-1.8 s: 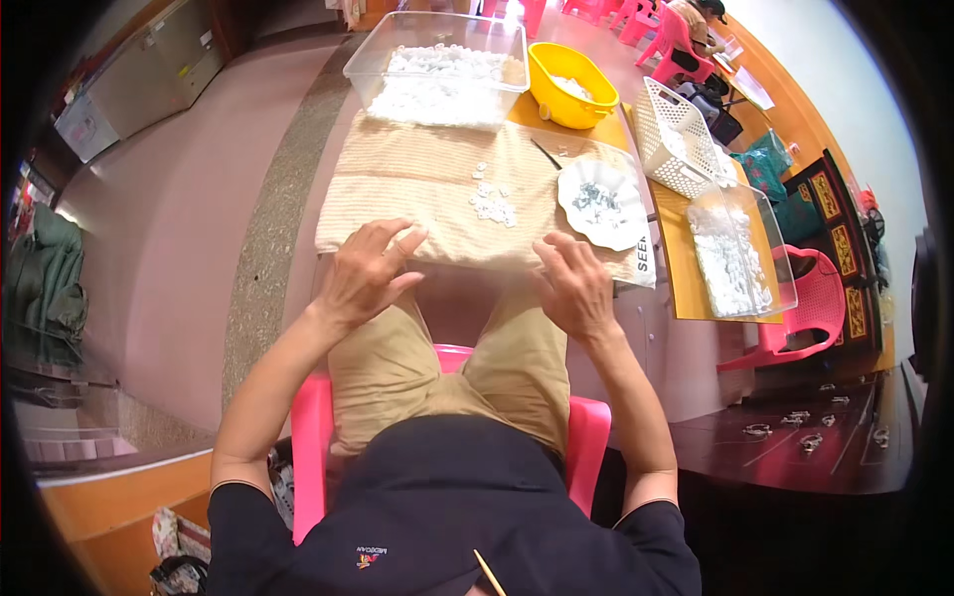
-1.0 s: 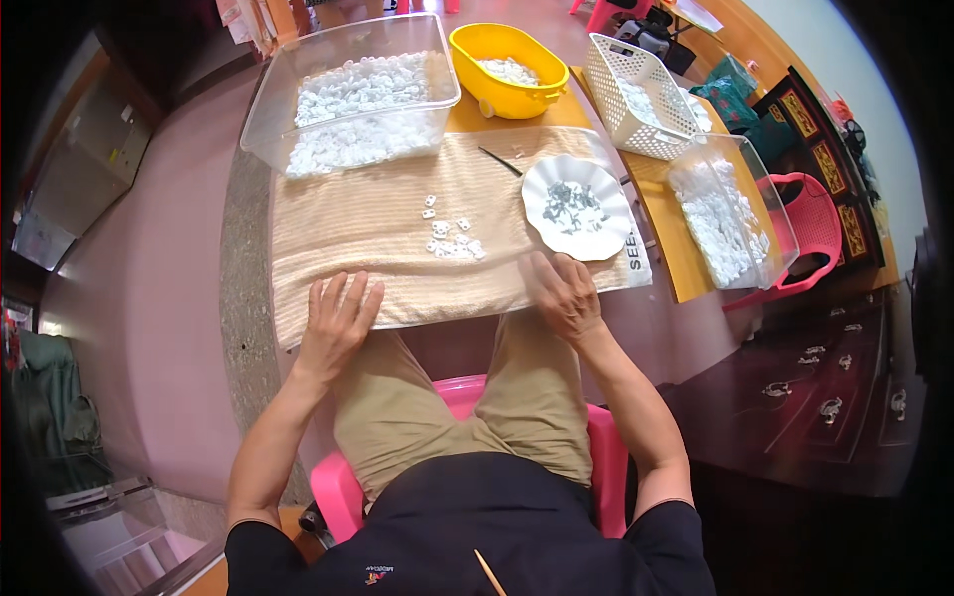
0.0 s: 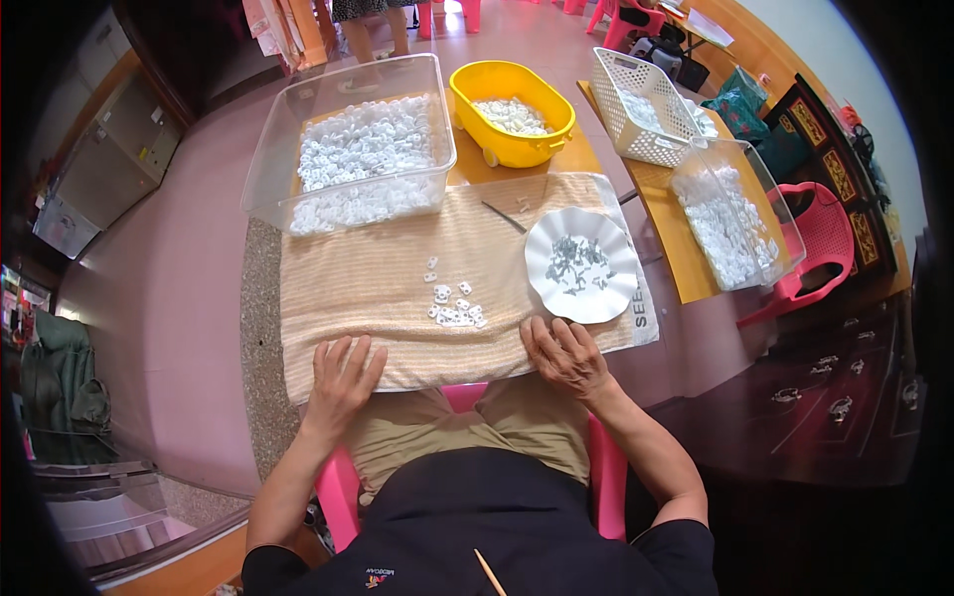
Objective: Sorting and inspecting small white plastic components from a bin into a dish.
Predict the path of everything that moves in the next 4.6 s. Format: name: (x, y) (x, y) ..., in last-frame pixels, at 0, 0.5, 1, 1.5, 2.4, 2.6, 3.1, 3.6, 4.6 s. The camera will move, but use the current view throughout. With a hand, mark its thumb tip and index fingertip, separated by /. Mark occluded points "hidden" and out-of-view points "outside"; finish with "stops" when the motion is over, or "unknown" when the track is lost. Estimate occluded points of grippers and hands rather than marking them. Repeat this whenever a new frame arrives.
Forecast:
beige striped towel: (455, 291) (447, 290) (461, 286) (453, 287) (432, 302) stops
small wooden table: (455, 247) (437, 259) stops
left hand: (365, 373)/(380, 350) (382, 398)/(380, 358) (322, 283)/(314, 262) (322, 282)/(311, 255) (311, 223)/(278, 201) (313, 225)/(282, 214) (321, 257)/(298, 256) (319, 263)/(300, 275) (322, 251)/(314, 249)
right hand: (542, 345)/(533, 324) (576, 270)/(582, 250) (577, 175)/(579, 172) (582, 167)/(586, 168) (590, 122)/(590, 113) (515, 105)/(514, 97) (391, 145)/(386, 127) (447, 82)/(457, 46) (466, 90)/(470, 70)

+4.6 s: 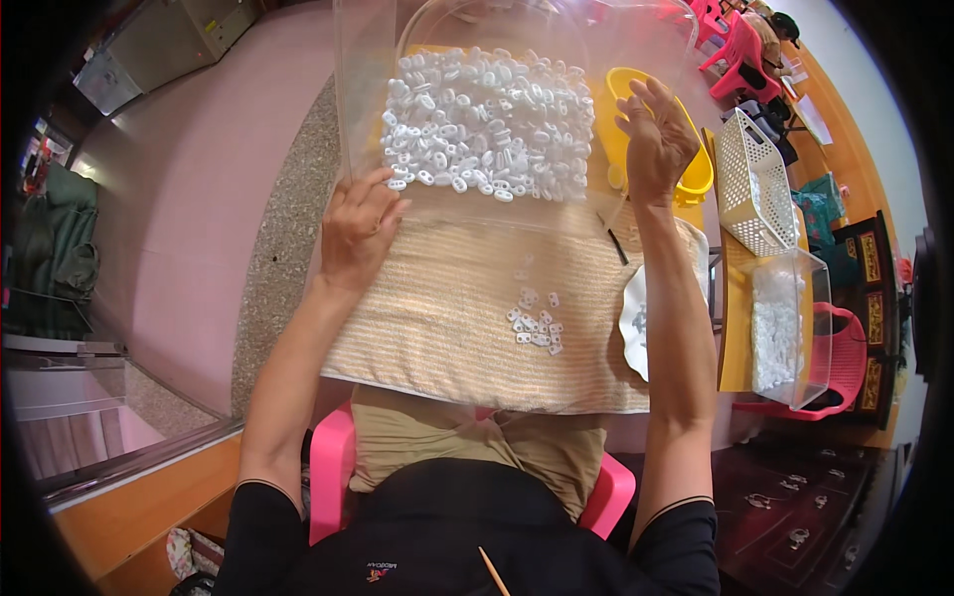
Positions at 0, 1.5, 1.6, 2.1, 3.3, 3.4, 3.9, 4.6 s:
left hand: (400, 205)/(393, 200) (391, 223)/(405, 197) (393, 226)/(405, 200) (409, 239)/(408, 211) (415, 261)/(405, 238) stops
right hand: (637, 99)/(645, 79) (631, 130)/(642, 116) (627, 135)/(639, 120) (604, 184)/(618, 167) (588, 298)/(579, 283) (586, 299)/(576, 285) (579, 305)/(572, 292) (653, 311)/(661, 313)

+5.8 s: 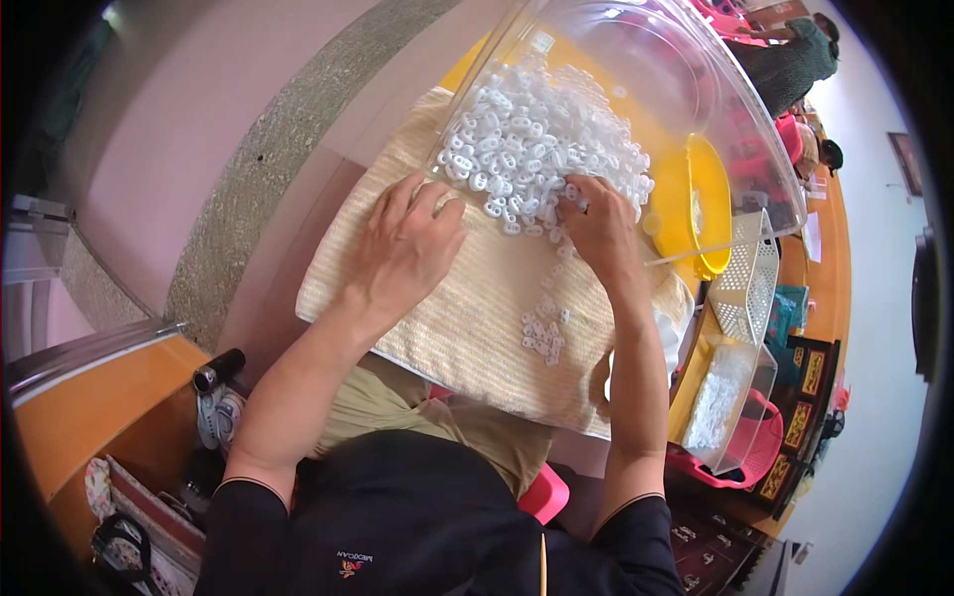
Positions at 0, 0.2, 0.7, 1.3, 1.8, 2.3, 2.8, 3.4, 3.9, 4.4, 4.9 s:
small white plastic component: hidden hidden hidden hidden hidden hidden (591, 217) (531, 281) (525, 291) stops
left hand: (457, 234)/(456, 205) (459, 234)/(458, 206) (464, 238)/(464, 214) (472, 247)/(473, 222) (472, 248)/(474, 222) (473, 245)/(473, 218) (497, 251)/(493, 225) (525, 275)/(533, 270) (523, 283)/(527, 273) (520, 286)/(524, 275) (520, 294)/(524, 282)
right hand: (566, 202)/(571, 179) (571, 197)/(578, 176) (578, 214)/(579, 197) (552, 252)/(558, 235) (563, 235)/(565, 222) (577, 223)/(576, 213) (588, 220)/(589, 217) (536, 286)/(530, 273) (544, 326)/(550, 316) (635, 363)/(635, 354) (626, 365)/(626, 360)

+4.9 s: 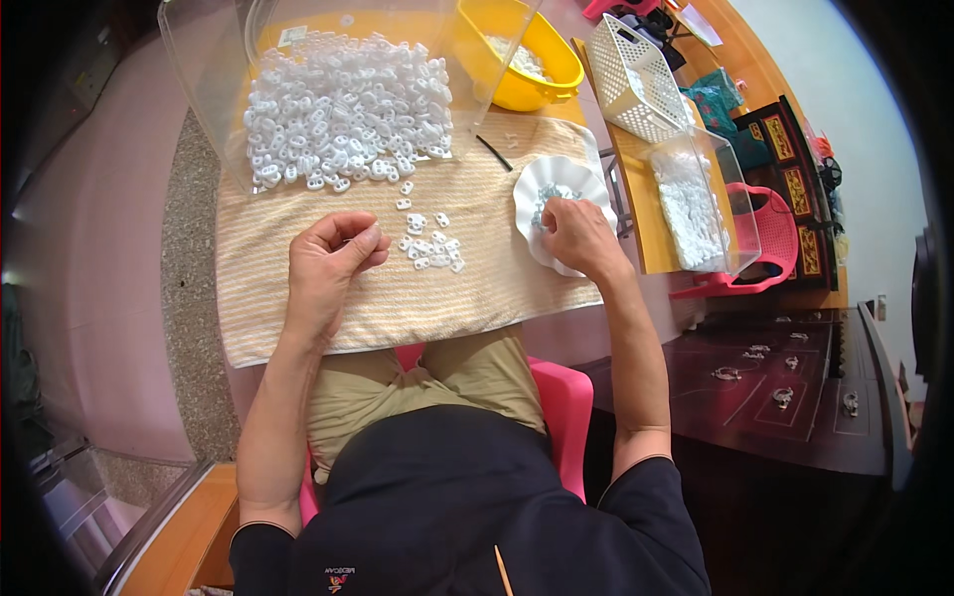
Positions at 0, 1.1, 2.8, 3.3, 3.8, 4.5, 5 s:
small white plastic component: (379, 226) (401, 244) (409, 251) stops
left hand: (373, 231)/(374, 220) (391, 246)/(394, 235) (403, 254)/(406, 245) (405, 253)/(407, 247) (406, 257)/(409, 247) stops
right hand: (554, 227)/(552, 223) (438, 246)/(433, 241) (427, 253)/(418, 250) stops

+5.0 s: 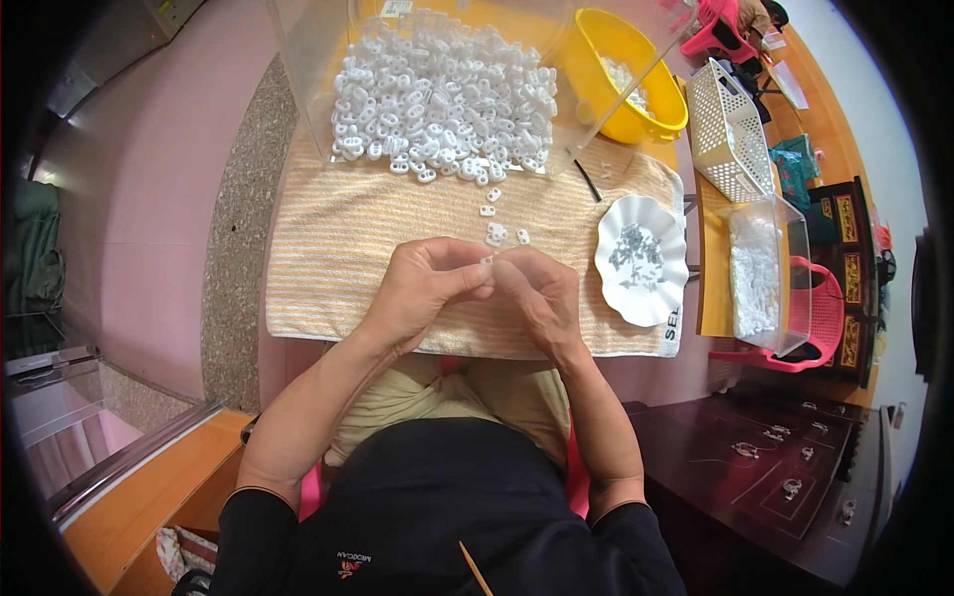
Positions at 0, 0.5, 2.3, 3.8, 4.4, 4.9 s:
small white plastic component: (487, 261) (486, 258) (461, 236) stops
left hand: (484, 271)/(490, 255) (481, 262)/(486, 250) (459, 241)/(461, 230) stops
right hand: (500, 266)/(493, 268) (505, 264)/(496, 259) (502, 200)/(506, 194) (509, 219)/(508, 206) (513, 229)/(514, 211) (526, 223)/(528, 204)

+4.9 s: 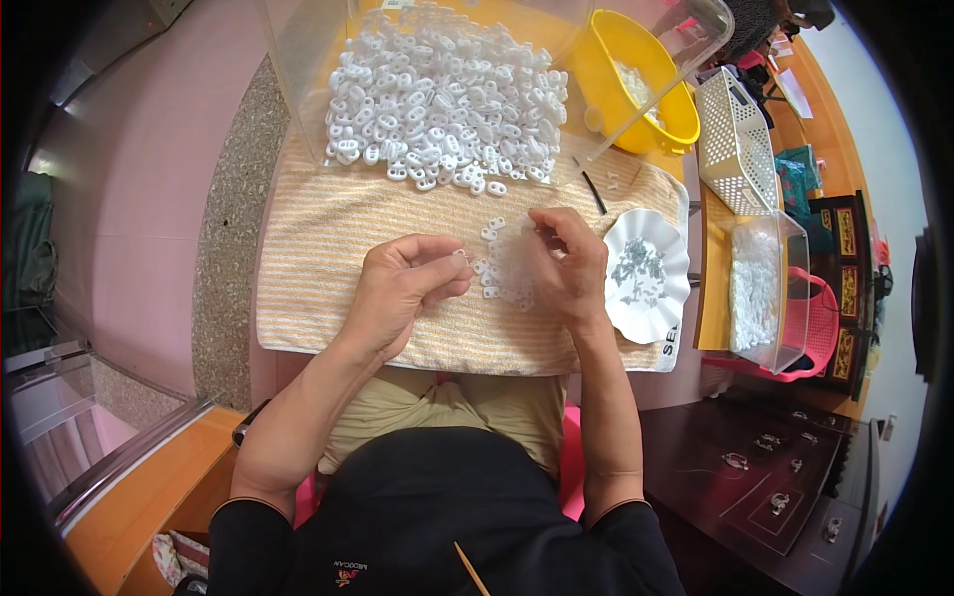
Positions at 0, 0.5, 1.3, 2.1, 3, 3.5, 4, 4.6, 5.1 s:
small white plastic component: hidden hidden hidden hidden hidden hidden hidden (510, 248) (491, 257)
right hand: (528, 235)/(531, 216) (545, 239)/(541, 224) (541, 252)/(532, 222) (512, 256)/(502, 244) (516, 260)/(515, 246) (509, 265)/(506, 244) (508, 270)/(506, 243) (508, 258)/(502, 239) (492, 276)/(488, 241)

